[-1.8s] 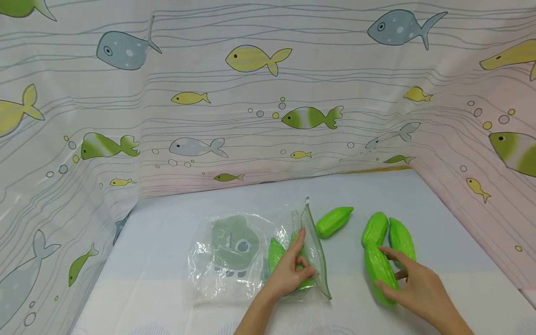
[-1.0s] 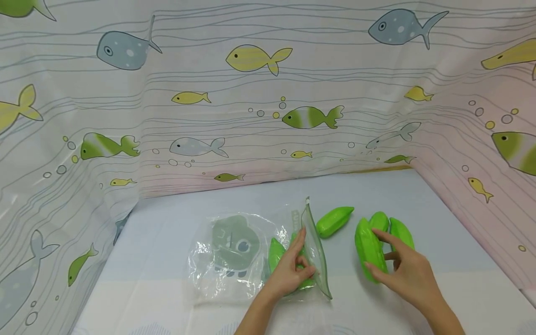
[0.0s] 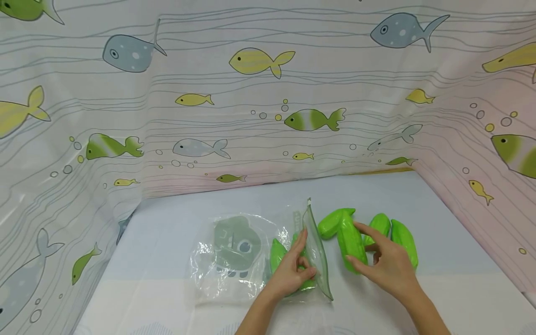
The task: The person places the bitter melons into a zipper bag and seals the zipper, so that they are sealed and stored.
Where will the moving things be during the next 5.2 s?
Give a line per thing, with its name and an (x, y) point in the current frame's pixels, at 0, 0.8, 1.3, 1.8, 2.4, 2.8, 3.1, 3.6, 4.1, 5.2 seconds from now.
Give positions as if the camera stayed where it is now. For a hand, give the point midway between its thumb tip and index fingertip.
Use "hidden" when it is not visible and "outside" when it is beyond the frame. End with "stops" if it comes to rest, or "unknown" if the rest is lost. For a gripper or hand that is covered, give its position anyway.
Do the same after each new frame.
green bitter melon: (352, 243) (331, 243) (322, 248) (322, 254) (318, 258) (316, 259) (314, 259) stops
green bitter melon: (278, 257) (278, 257) (278, 257) (278, 257) (276, 260) (272, 263) (270, 265) stops
green bitter melon: (300, 250) (300, 250) (300, 250) (300, 250) (298, 250) (292, 248) (289, 249) stops
right hand: (348, 243) (328, 242) (317, 246) (317, 248) (317, 255) (315, 258) (313, 259) (313, 259) (324, 255) (362, 247)

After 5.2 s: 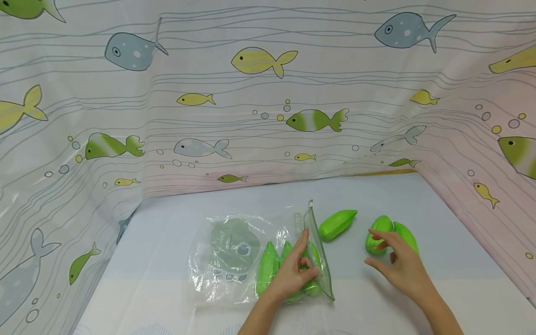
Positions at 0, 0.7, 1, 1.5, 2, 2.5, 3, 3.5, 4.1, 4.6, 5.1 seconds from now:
green bitter melon: (407, 239) (407, 239) (407, 239) (407, 239) (407, 239) (408, 247) (412, 248) (416, 247) (417, 246) (422, 242) (423, 236)
right hand: (365, 249) (383, 248) (387, 248) (394, 246) (399, 245) (402, 246) (406, 245) (413, 251) (414, 252) (421, 249) (421, 243)

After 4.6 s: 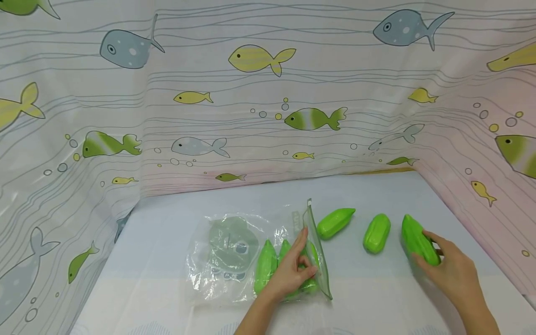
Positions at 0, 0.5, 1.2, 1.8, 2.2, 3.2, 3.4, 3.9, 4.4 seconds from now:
green bitter melon: (419, 241) (419, 235) (407, 232) (402, 232) (391, 235) (357, 237) (351, 238) (337, 246) (330, 251)
right hand: (418, 247) (418, 242) (406, 239) (400, 239) (391, 242) (355, 244) (348, 244) (335, 253) (326, 258)

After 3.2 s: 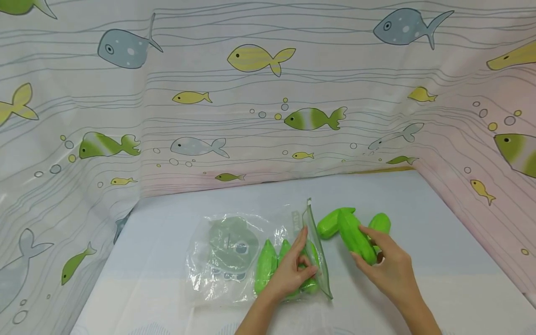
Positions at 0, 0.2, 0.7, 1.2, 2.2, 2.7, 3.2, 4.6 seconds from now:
green bitter melon: (311, 260) (311, 260) (311, 260) (311, 260) (311, 260) (290, 254) (280, 261) (280, 260)
green bitter melon: (357, 237) (351, 238) (337, 246) (330, 251) (324, 255) (313, 263) (307, 270) (306, 271)
green bitter melon: (266, 266) (266, 266) (266, 266) (266, 266) (266, 266) (252, 273) (238, 274) (238, 273)
green bitter melon: (285, 251) (285, 251) (285, 251) (285, 251) (285, 251) (272, 264) (260, 271) (260, 271)
right hand: (355, 243) (348, 244) (335, 252) (326, 258) (326, 257) (317, 267) (314, 272) (344, 252)

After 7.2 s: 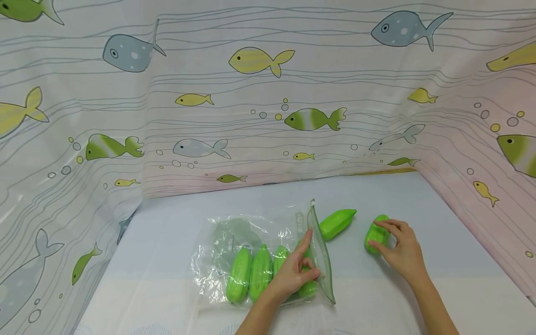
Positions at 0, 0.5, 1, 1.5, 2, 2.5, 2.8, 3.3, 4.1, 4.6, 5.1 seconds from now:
green bitter melon: (377, 234) (377, 233) (380, 232) (382, 235) (379, 235) (374, 234) (369, 232) (360, 233) (340, 243) (331, 249) (326, 257)
right hand: (369, 237) (368, 238) (373, 237) (375, 241) (372, 242) (368, 241) (362, 241) (355, 243) (334, 252) (323, 259) (319, 267)

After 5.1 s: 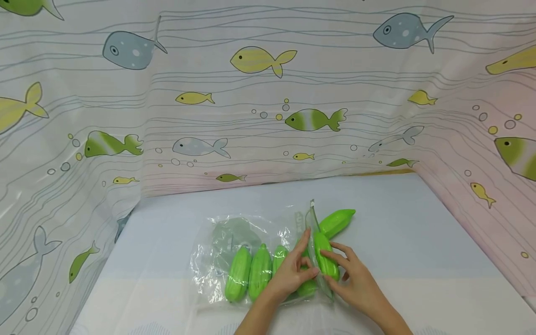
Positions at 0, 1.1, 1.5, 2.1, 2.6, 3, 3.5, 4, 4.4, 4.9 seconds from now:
green bitter melon: (279, 262) (274, 267) (267, 271) stops
green bitter melon: (306, 272) (294, 252) (286, 255) stops
green bitter melon: (326, 257) (318, 262) (312, 271) stops
green bitter melon: (238, 274) (232, 276) (225, 274) stops
green bitter melon: (260, 272) (253, 275) (247, 274) stops
right hand: (318, 266) (319, 269) (315, 279) (324, 264) (328, 257) (333, 249) (336, 245) (335, 242) (335, 238) (332, 233)

